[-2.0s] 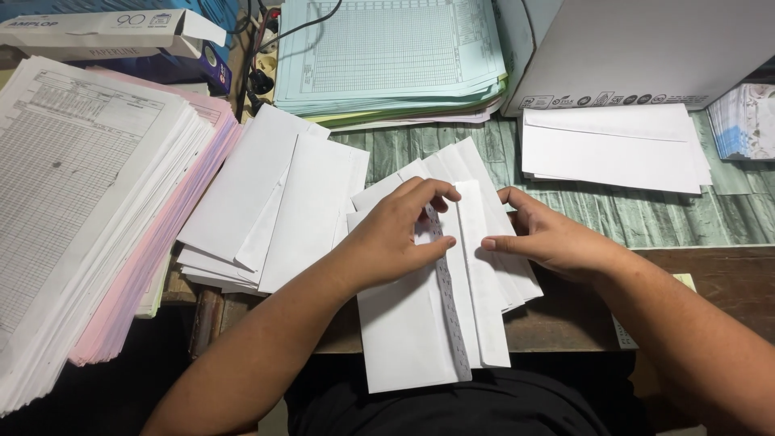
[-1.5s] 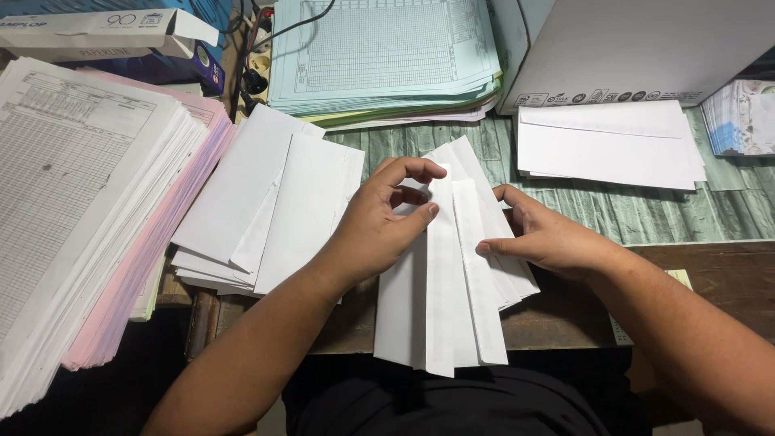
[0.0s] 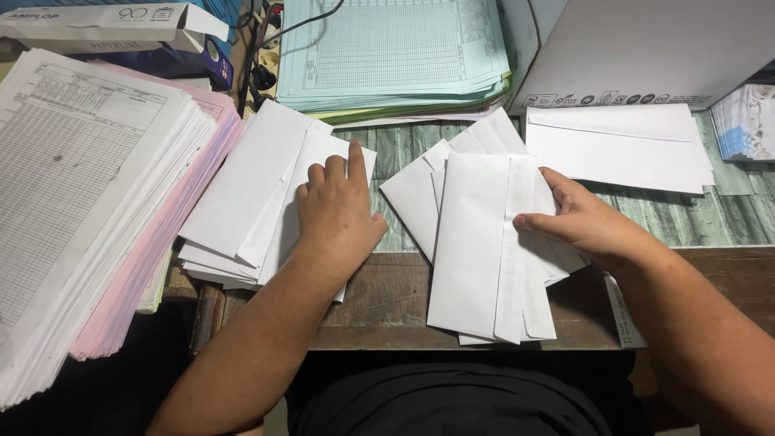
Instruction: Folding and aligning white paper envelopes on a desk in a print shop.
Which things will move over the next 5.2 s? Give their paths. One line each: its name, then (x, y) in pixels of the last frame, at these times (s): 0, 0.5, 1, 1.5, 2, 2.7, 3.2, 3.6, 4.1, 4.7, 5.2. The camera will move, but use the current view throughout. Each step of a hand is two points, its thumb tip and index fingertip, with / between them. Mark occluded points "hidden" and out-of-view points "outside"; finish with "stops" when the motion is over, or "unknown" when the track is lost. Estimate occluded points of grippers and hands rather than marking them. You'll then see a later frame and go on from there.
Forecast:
bunch of white envelopes: (490, 224) (497, 217) (482, 221) (484, 240) (482, 241) (476, 237) (479, 247) (478, 247) (474, 241) (480, 242) (471, 239)
white envelope: (317, 218) (328, 216) (334, 209) (458, 234) (461, 231) (449, 231) hidden hidden hidden hidden hidden
white envelope: (251, 180) (251, 180) (251, 180) (251, 180) (251, 180) (287, 183) (441, 215) (440, 222) (439, 227) (454, 231) hidden
white envelope: hidden hidden hidden hidden hidden (246, 181) (246, 181) (246, 181) (249, 186) (408, 205) (440, 206)
left hand: (374, 218)/(355, 148) (365, 212)/(373, 139) (368, 183)/(354, 114) (467, 230)/(459, 151) (466, 220)/(461, 165) (322, 168)/(319, 131) (473, 228)/(487, 179) (479, 235)/(494, 187) (301, 177)/(276, 129) (414, 197)/(427, 143) (468, 224)/(454, 149)
right hand: (507, 222)/(502, 191) (524, 211)/(515, 174) (509, 218)/(498, 186) (499, 219)/(486, 189) (489, 206)/(488, 199) (490, 205)/(496, 197) (512, 190)/(488, 189) (496, 203)/(488, 194) (492, 204)/(495, 199) (498, 209)/(490, 190) (487, 213)/(484, 190)

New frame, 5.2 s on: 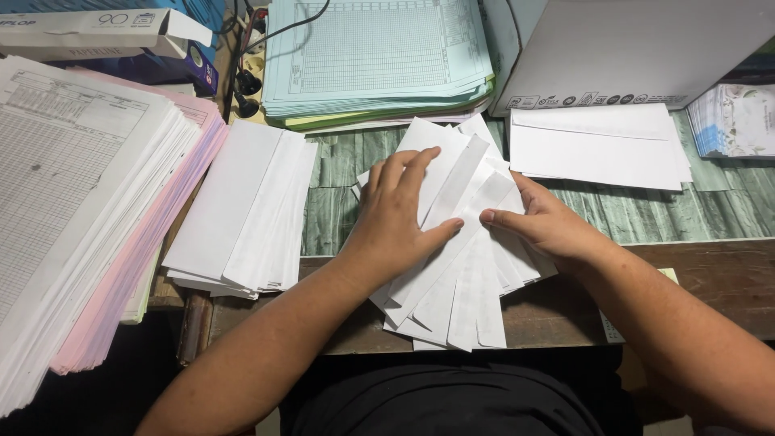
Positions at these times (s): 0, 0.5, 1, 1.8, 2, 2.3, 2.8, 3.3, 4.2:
bunch of white envelopes: (460, 240) (455, 222) (430, 190) (411, 208) (410, 192) (420, 114) (435, 129) (435, 154) (434, 157)
white envelope: (424, 208) (427, 205) (394, 190) (389, 191) (389, 178) (403, 115) (405, 162) (405, 181) (394, 186)
left hand: (456, 225)/(441, 151) (460, 230)/(408, 141) (441, 213)/(370, 121) (408, 160)/(363, 131) (392, 159)/(344, 123) (397, 159)/(334, 112) (434, 195)/(356, 98) (427, 186)/(375, 115) (436, 199)/(375, 110)
right hand: (475, 214)/(472, 191) (471, 203)/(466, 181) (441, 169)/(430, 147) (411, 197)/(424, 161) (416, 190)/(432, 154) (434, 159)/(456, 107) (437, 180)/(437, 142) (460, 165)/(476, 130) (470, 173)/(485, 129)

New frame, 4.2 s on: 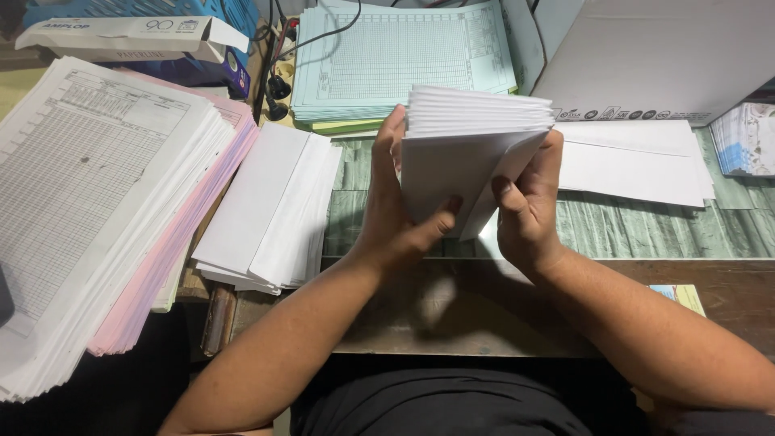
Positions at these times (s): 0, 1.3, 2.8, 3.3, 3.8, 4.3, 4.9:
bunch of white envelopes: (463, 163) (454, 141) (432, 167) (458, 180) (450, 170) (442, 174) (404, 168)
white envelope: (460, 182) (450, 158) hidden hidden hidden hidden hidden
left hand: (464, 204)/(409, 117) (435, 176)/(414, 135) (473, 244)/(395, 104) (480, 278)/(431, 115) (478, 271)/(413, 109) (478, 244)/(407, 113) (461, 231)/(433, 126)
right hand: (497, 180)/(513, 138) (458, 180)/(476, 149) (426, 277)/(441, 131) (433, 273)/(446, 134) (488, 287)/(499, 189) (433, 269)/(446, 129) (432, 272)/(438, 134)

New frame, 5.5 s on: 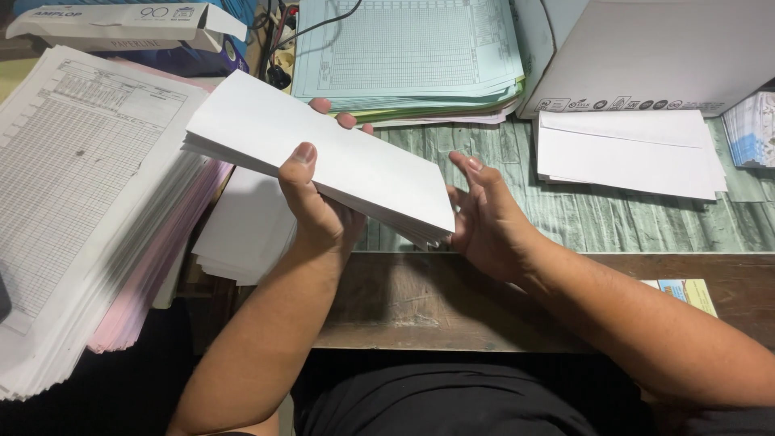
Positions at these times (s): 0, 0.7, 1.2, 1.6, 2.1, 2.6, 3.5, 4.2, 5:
bunch of white envelopes: (325, 157) (393, 122) (448, 137) (445, 145) stops
left hand: (305, 143)/(317, 101) (340, 169)/(345, 115) (377, 162)/(362, 126) (383, 166)/(358, 123) (396, 162)/(354, 124) (386, 156)/(361, 122) (393, 161)/(376, 128) (390, 160)/(377, 130) (393, 161)/(369, 115)
right hand: (470, 166)/(452, 151) (470, 159)/(475, 100) (505, 156)/(512, 112) (494, 158)/(513, 115) (487, 156)/(513, 113) (491, 156)/(516, 113) (492, 152)/(515, 117) (494, 155)/(515, 122) (495, 151)/(524, 110)

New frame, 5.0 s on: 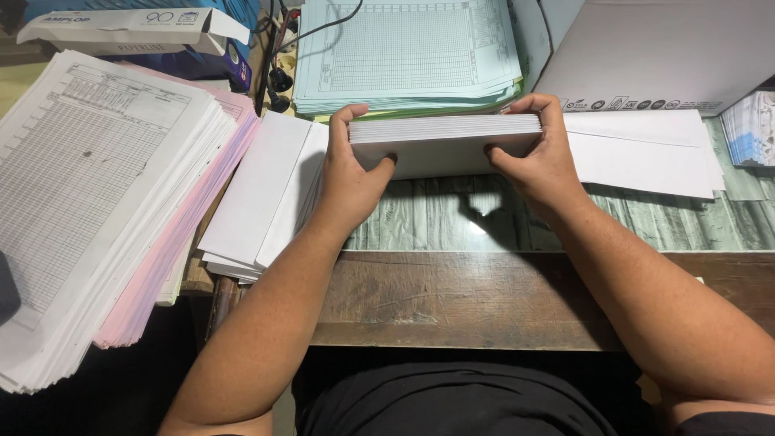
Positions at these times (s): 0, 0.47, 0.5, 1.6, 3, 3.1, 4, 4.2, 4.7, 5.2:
bunch of white envelopes: (444, 143) (442, 141) (442, 140) (441, 141) (441, 142) (441, 141) (443, 140) (445, 145) (452, 182) (472, 179)
left hand: (392, 161)/(368, 115) (383, 158)/(394, 103) (382, 159)/(394, 104) (375, 163)/(394, 107) (407, 172)/(384, 94) (406, 172)/(393, 102) (384, 164)/(341, 83) (386, 163)/(364, 110) (399, 166)/(389, 124) (444, 166)/(445, 111)
right hand: (493, 150)/(522, 110) (491, 149)/(505, 98) (490, 149)/(502, 99) (480, 162)/(494, 91) (477, 165)/(495, 95) (477, 164)/(509, 80) (494, 150)/(562, 41) (499, 153)/(546, 54) (521, 199)/(494, 146) (492, 203)/(462, 166)

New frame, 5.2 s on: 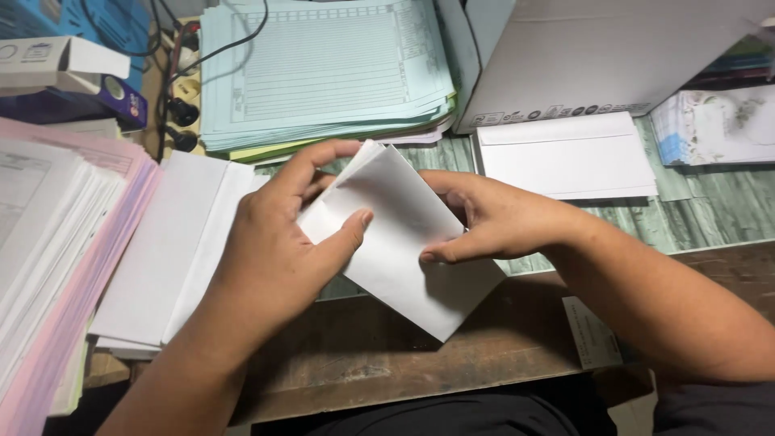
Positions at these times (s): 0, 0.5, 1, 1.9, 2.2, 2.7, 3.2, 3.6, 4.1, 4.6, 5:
bunch of white envelopes: (402, 236) (426, 176) (432, 187) outside outside (771, 229) outside outside outside (774, 221) outside
left hand: (365, 231)/(361, 164) (408, 222)/(400, 200) (408, 228)/(391, 190) (454, 297)/(454, 245) (451, 297)/(455, 250) (456, 297)/(462, 255) (456, 298)/(465, 260) (458, 297)/(466, 257) (451, 298)/(466, 259) (450, 299)/(467, 262) (451, 290)/(472, 254)
right hand: (426, 261)/(393, 213) (433, 210)/(445, 166) (433, 212)/(433, 160) outside outside/(764, 201) outside/(745, 179) (750, 246)/(737, 162) (725, 267)/(714, 167) (721, 255)/(709, 169) (709, 265)/(721, 161) (723, 207)/(694, 202)

